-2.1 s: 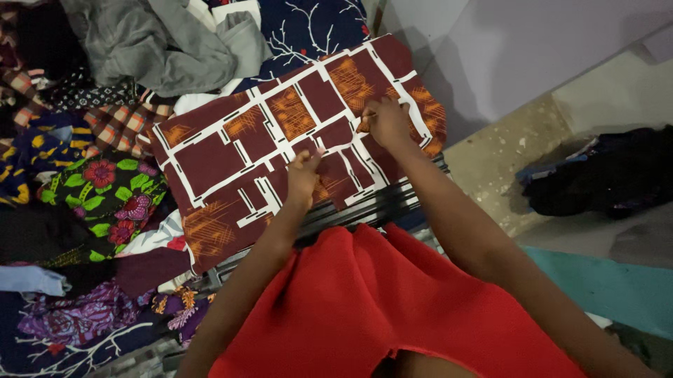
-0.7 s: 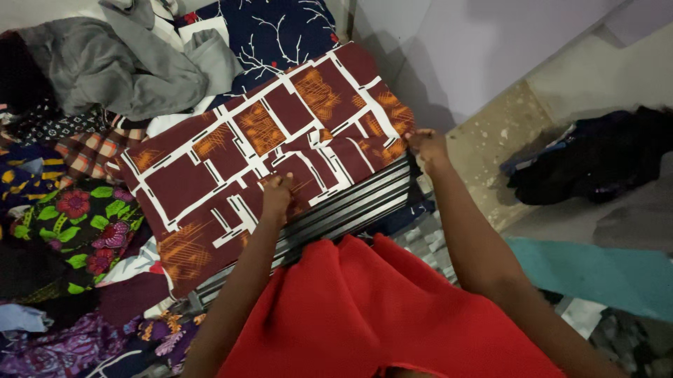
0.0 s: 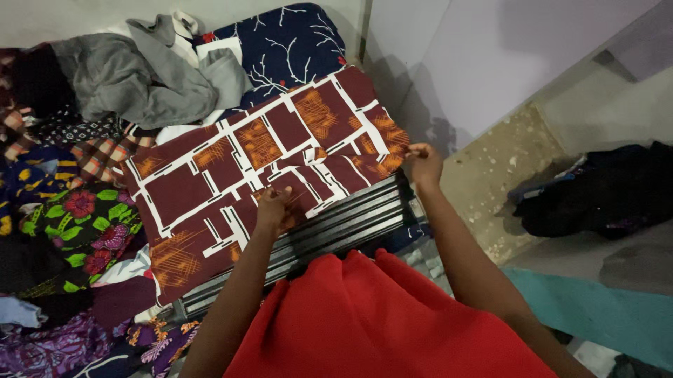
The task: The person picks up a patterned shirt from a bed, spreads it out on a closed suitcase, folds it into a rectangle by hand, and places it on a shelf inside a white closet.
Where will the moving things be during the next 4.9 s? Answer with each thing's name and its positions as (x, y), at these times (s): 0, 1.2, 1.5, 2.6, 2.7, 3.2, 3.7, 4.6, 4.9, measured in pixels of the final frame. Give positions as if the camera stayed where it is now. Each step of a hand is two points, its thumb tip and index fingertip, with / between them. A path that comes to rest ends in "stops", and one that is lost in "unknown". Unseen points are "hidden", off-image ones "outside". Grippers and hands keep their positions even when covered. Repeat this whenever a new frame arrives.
maroon, white and orange patterned shirt: (265, 176) (272, 165) (263, 160) (252, 160) (255, 160) (258, 160) (264, 161) (267, 152) (267, 147)
left hand: (289, 189)/(286, 195) (284, 145)/(278, 139) (313, 139)/(321, 123) (302, 141)/(294, 121) (298, 142)/(290, 122) (288, 144)/(277, 125) (269, 151)/(263, 138) (320, 196)/(302, 166) (299, 206)/(276, 173)
right hand: (408, 152)/(410, 147) (336, 143)/(338, 143) (329, 129)/(330, 128) (374, 147)/(376, 148) (371, 144)/(376, 144) (374, 140)/(379, 142) (377, 136)/(379, 138) (337, 165)/(342, 132) (334, 158)/(343, 124)

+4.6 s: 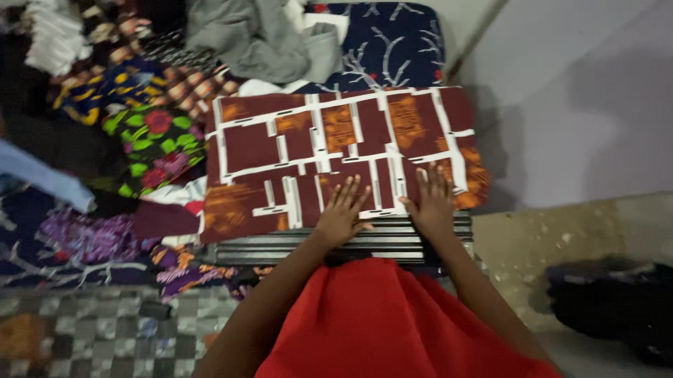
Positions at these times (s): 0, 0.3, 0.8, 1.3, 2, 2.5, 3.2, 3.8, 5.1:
maroon, white and orange patterned shirt: (339, 158) (343, 155) (336, 152) (349, 149) (351, 138) (352, 143) (355, 158) (345, 149) (335, 167)
left hand: (374, 225)/(367, 186) (351, 228)/(341, 184) (286, 180)/(257, 154) (283, 94)/(257, 70) (262, 83)/(252, 74) (244, 137)/(246, 122) (222, 142)/(220, 139) (210, 148)/(222, 135) (208, 129)/(209, 128)
right hand: (402, 199)/(421, 169) (404, 194)/(427, 163) (450, 118)/(471, 104) (454, 69)/(456, 92) (469, 71)/(477, 67) (484, 114)/(475, 120) (448, 73)/(446, 77) (494, 129)/(478, 129) (463, 136)/(472, 140)

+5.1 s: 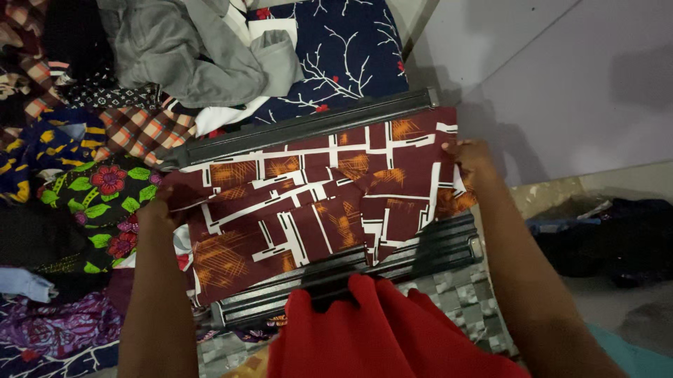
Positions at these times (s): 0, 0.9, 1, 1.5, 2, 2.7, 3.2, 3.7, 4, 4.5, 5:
maroon, white and orange patterned shirt: (319, 200) (312, 189) (314, 192) (327, 185) (330, 186) (328, 192) (329, 193) (326, 196) (320, 195) (320, 187) (317, 186)
left hand: (170, 186)/(171, 183) (159, 195)/(162, 190) (163, 198)/(165, 190) (176, 207)/(180, 201) (187, 205)/(181, 205) (171, 183)/(171, 183) (172, 179)/(175, 178) (173, 183)/(165, 184) (170, 179)/(144, 176) (206, 160)/(196, 141) (280, 156)/(277, 145)
right hand: (444, 142)/(454, 145) (454, 118)/(459, 113) (448, 131)/(457, 126) (412, 183)/(433, 184) (431, 199)/(426, 192) (451, 197)/(449, 182) (433, 168)/(436, 160) (454, 143)/(460, 154) (434, 119)/(445, 117) (433, 107)/(432, 108) (426, 103)/(426, 100)

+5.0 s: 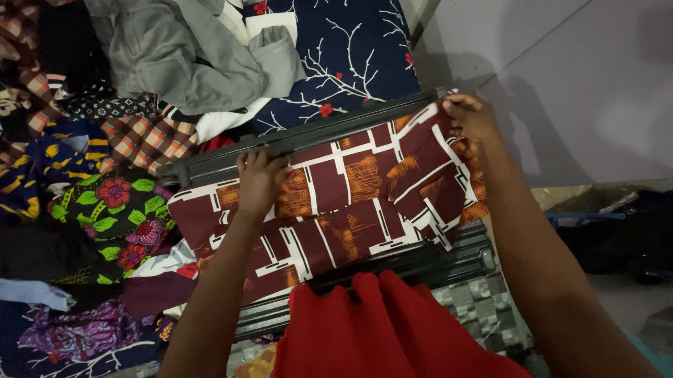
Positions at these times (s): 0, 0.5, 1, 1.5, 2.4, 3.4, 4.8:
maroon, white and orange patterned shirt: (329, 200) (328, 195) (328, 193) (337, 201) (335, 200) (343, 198) (344, 201)
left hand: (289, 170)/(285, 159) (281, 153)/(274, 151) (286, 160)/(277, 147) (360, 185)/(369, 179) (433, 167)/(424, 161) (352, 152)/(347, 160) (341, 171)/(321, 158)
right hand: (445, 105)/(445, 102) (460, 104)/(456, 94) (465, 129)/(477, 115) (462, 190)/(466, 182) (455, 197)/(464, 183) (460, 197)/(467, 182) (465, 187)/(470, 177)

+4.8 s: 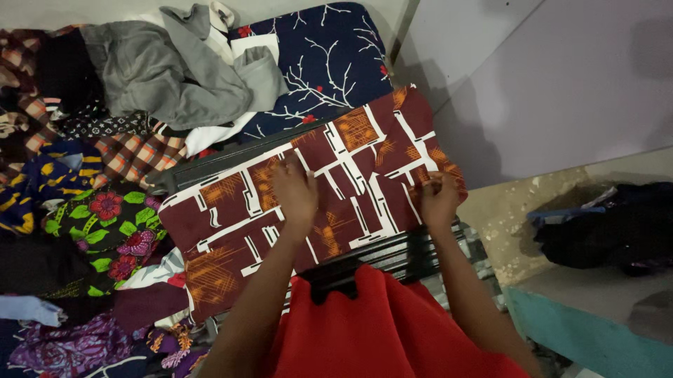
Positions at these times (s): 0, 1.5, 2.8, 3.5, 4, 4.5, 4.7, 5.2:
maroon, white and orange patterned shirt: (313, 200) (316, 200) (309, 209) (285, 196) (283, 185) (285, 197) (302, 198) (343, 184)
left hand: (310, 170)/(289, 158) (186, 239)/(190, 252) (182, 271)/(200, 265) (197, 289)/(195, 287) (179, 285)/(174, 293) (199, 282)/(188, 288) (236, 275)/(223, 271) (349, 231)/(339, 203)
right hand: (427, 182)/(431, 173) (330, 222)/(333, 191) (307, 238)/(312, 208) (175, 213)/(160, 204) (179, 199)/(167, 193) (197, 188)/(188, 184) (229, 169)/(207, 167) (325, 132)/(320, 133)

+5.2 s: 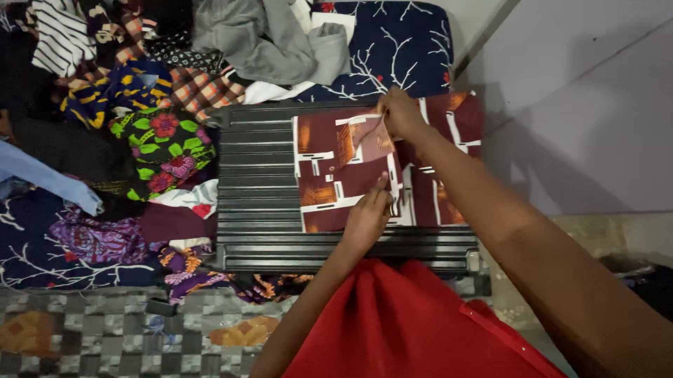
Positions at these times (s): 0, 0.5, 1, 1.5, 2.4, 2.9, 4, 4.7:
maroon, white and orange patterned shirt: (391, 166) (406, 170) (405, 166) (409, 170) (399, 169) (400, 175) (386, 172) (394, 164)
left hand: (385, 213)/(384, 183) (410, 233)/(404, 225) (368, 227)/(366, 220) (358, 227)/(356, 222) (338, 200)/(321, 188) (314, 185)/(306, 186) (306, 229)/(297, 241) (314, 230)/(323, 233)
right hand: (387, 112)/(383, 110) (412, 141)/(402, 136) (349, 170)/(339, 166) (428, 183)/(414, 173) (411, 217)/(416, 203) (374, 228)/(377, 213) (338, 156)/(340, 148) (298, 137)/(303, 128)

